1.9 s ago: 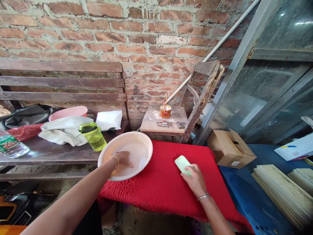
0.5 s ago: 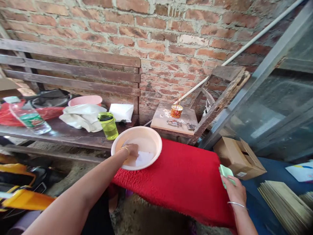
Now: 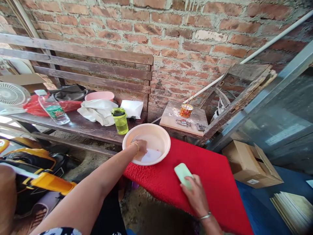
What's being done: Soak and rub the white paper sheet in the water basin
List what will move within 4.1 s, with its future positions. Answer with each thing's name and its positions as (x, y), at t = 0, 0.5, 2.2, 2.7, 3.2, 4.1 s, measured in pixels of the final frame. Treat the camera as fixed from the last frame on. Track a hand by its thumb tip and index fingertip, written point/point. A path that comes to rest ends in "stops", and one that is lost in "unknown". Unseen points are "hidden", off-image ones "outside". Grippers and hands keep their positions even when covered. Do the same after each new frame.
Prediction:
light green scrub brush: (184, 175) hidden outside (173, 168) (187, 166) (203, 168)

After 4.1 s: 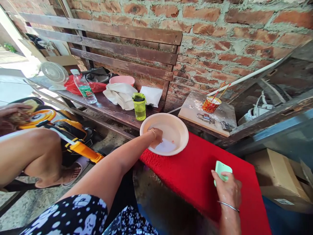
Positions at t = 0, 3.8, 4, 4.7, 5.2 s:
light green scrub brush: (223, 173) (225, 179) (218, 170) (241, 177) (235, 175)
white paper sheet: (164, 145) hidden (163, 138) (164, 139) (165, 139)
right hand: (213, 169)/(219, 173) (220, 180)/(223, 178) (213, 171)/(217, 168) (235, 177)/(238, 177) (230, 178)/(233, 176)

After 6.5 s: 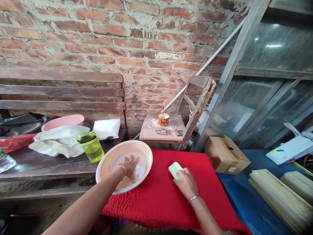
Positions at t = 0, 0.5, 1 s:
light green scrub brush: (177, 172) (180, 181) (224, 188)
right hand: (177, 180)/(177, 176) (182, 191)/(182, 187) (219, 190)/(220, 187)

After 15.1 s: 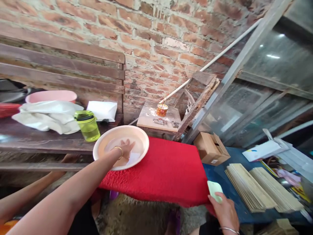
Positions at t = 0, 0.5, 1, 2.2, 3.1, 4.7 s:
light green scrub brush: (216, 191) (179, 187) (158, 183) (188, 168) (169, 158) (202, 150)
right hand: (209, 193)/(212, 192) (177, 194)/(179, 191) (149, 192)/(151, 187) (181, 170)/(186, 170) (166, 163)/(168, 160) (196, 151)/(199, 151)

